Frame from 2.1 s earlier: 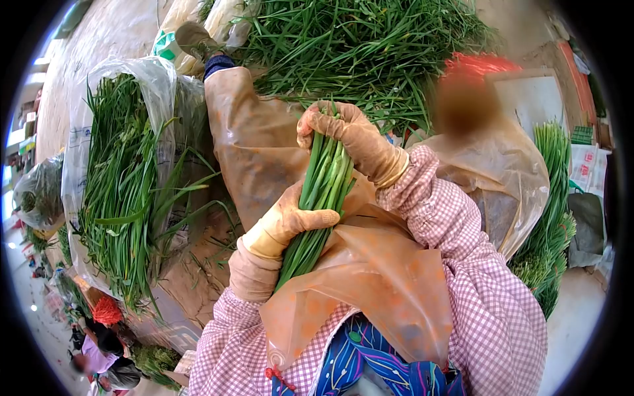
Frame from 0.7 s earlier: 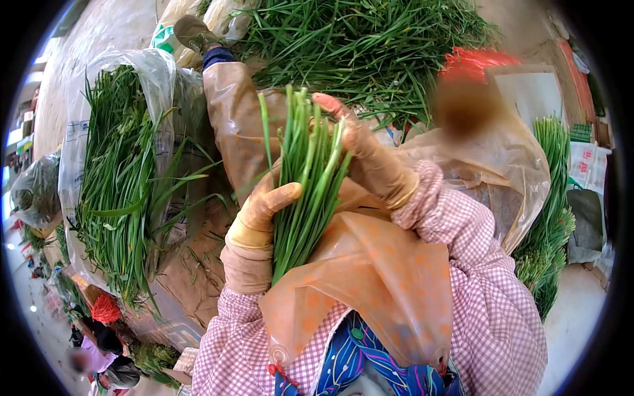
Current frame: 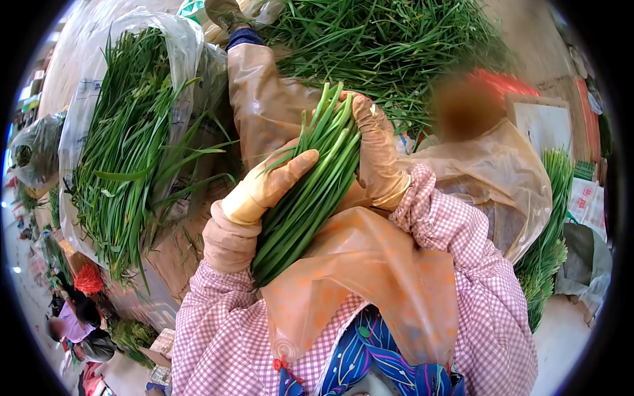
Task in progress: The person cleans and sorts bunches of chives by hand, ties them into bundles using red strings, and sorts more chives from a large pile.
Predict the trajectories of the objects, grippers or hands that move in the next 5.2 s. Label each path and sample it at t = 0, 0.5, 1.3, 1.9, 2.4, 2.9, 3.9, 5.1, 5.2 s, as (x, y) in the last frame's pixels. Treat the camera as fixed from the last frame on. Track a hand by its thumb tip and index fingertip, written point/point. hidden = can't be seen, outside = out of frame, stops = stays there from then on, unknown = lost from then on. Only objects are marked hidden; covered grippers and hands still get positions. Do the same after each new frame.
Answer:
bunch of green chives: (309, 186) (320, 181) (414, 100) (317, 131) (369, 23) (366, 79) (271, 114) (257, 167) (259, 166)
left hand: (317, 152)/(331, 138) (322, 149)/(335, 133) (280, 136)/(269, 107) (303, 157)/(338, 155) (393, 94)/(393, 55) (369, 109)/(369, 91) (273, 229)/(276, 196) (262, 258)/(281, 226) (259, 257)/(284, 225)
right hand: (360, 99)/(341, 98) (340, 112)/(337, 94) (501, 52)/(503, 45) (272, 231)/(244, 226) (407, 63)/(384, 11) (361, 89)/(366, 67) (266, 167)/(259, 137) (274, 150)/(278, 154) (265, 152)/(275, 160)

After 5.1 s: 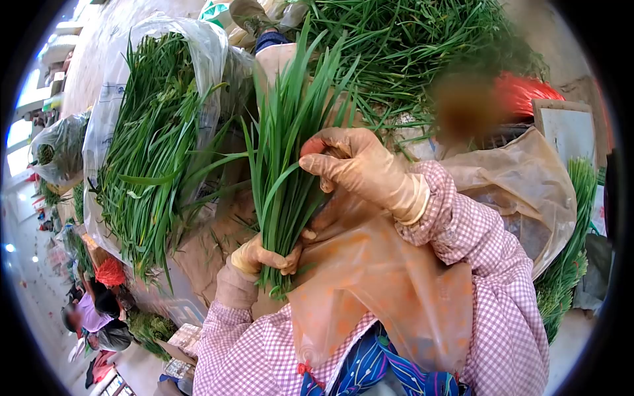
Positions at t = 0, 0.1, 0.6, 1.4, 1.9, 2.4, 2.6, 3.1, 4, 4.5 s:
bunch of green chives: (285, 173) (288, 172) (284, 174) (285, 179) (294, 177) (294, 168) (296, 170) (300, 171) (298, 167) (313, 172)
left hand: (288, 264)/(308, 232) (285, 263)/(311, 232) (281, 265)/(313, 229) (285, 262)/(311, 227) (295, 259)/(310, 229) (293, 257)/(301, 243) (286, 260)/(304, 233) (288, 258)/(304, 233) (273, 254)/(308, 232) (297, 260)/(309, 233)
right hand: (302, 160)/(307, 163) (293, 161)/(303, 168) (313, 171)/(312, 161) (325, 173)/(326, 178) (355, 129)/(350, 133) (303, 255)/(300, 241) (363, 148)/(358, 144) (337, 123)/(339, 118) (333, 99)/(333, 99) (405, 92)/(405, 96)

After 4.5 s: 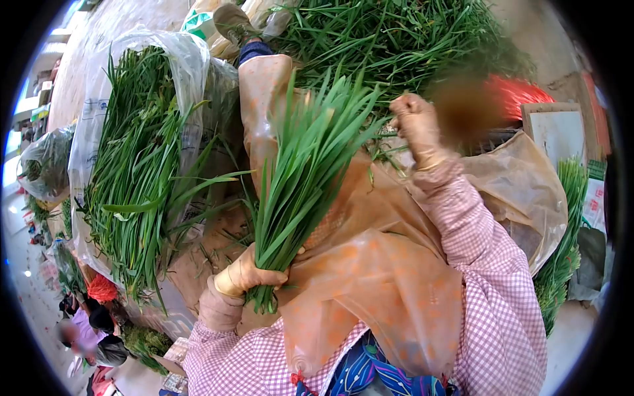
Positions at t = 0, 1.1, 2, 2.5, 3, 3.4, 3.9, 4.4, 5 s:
bunch of green chives: (299, 188) (305, 189) (300, 193) (293, 198) (307, 188) (306, 191) (312, 191) (309, 192) (323, 192)
right hand: (392, 104)/(392, 108) (403, 97)/(408, 91) (315, 180)/(312, 168) (325, 185)/(333, 177) (393, 104)/(391, 86) (330, 141)/(335, 145) (394, 79)/(392, 78) (329, 184)/(337, 178) (337, 87)/(337, 86)

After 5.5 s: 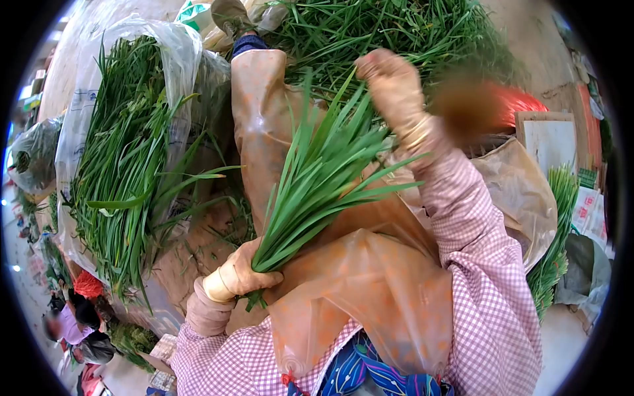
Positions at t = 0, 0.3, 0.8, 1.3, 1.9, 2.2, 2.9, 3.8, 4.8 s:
bunch of green chives: (313, 190) (312, 194) (308, 197) (323, 202) (294, 181) (282, 158) (299, 179) (293, 172) (297, 135)
left hand: (280, 277)/(289, 247) (281, 278)/(290, 246) (281, 278)/(289, 244) (283, 276)/(284, 241) (285, 274)/(288, 241) (287, 271)/(301, 236) (284, 266)/(315, 236) (296, 266)/(298, 257) (287, 246)/(287, 202)
right hand: (352, 62)/(356, 67) (402, 119)/(394, 112) (339, 163)/(350, 158) (337, 112)/(339, 97) (434, 58)/(432, 52) (322, 223)/(326, 205) (305, 228)/(292, 198) (330, 99)/(334, 103) (370, 138)/(337, 137)

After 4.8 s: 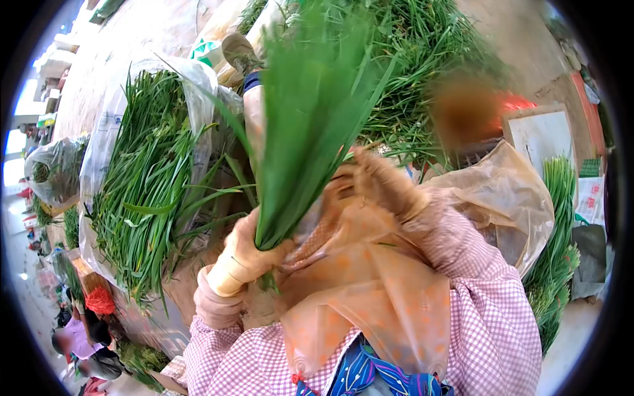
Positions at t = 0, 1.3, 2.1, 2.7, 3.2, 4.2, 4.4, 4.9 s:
bunch of green chives: (299, 153) (314, 199) (315, 196) (312, 191) (324, 192) (536, 249) (580, 224) (567, 234)
left hand: (294, 246)/(293, 209) (268, 242)/(266, 195) (272, 246)/(281, 199) (269, 242)/(282, 200) (271, 240)/(274, 197) (539, 255)/(502, 218) (552, 200)/(541, 215) (579, 197)/(569, 158)
right hand: (358, 152)/(333, 154) (349, 200)/(344, 183) (357, 217)/(353, 208) (328, 229)/(312, 220) (435, 121)/(434, 109) (532, 252)/(536, 221) (567, 258)/(571, 235) (553, 269)/(546, 238)

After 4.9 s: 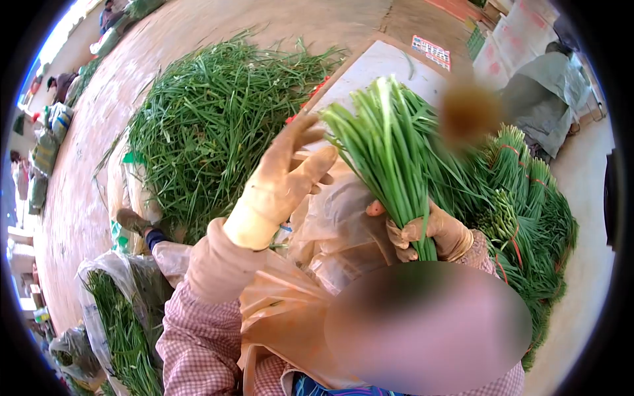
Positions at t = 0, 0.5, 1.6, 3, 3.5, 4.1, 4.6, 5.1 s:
bunch of green chives: (398, 178) (397, 193) (374, 216) (491, 184) (495, 156) (432, 132) (431, 129) (424, 137)
left hand: (331, 150)/(315, 119) (346, 156)/(343, 158) (310, 200)/(307, 198) (365, 134)/(370, 124) (424, 119)/(421, 113) (361, 89)/(356, 86) (387, 108)/(385, 115) (373, 128)/(372, 130)
right hand: (399, 238)/(372, 212) (405, 244)/(372, 223) (380, 259)/(368, 226) (476, 211)/(467, 176) (480, 176)/(473, 150) (438, 153)/(449, 126) (436, 160)/(450, 122) (419, 162)/(441, 121)

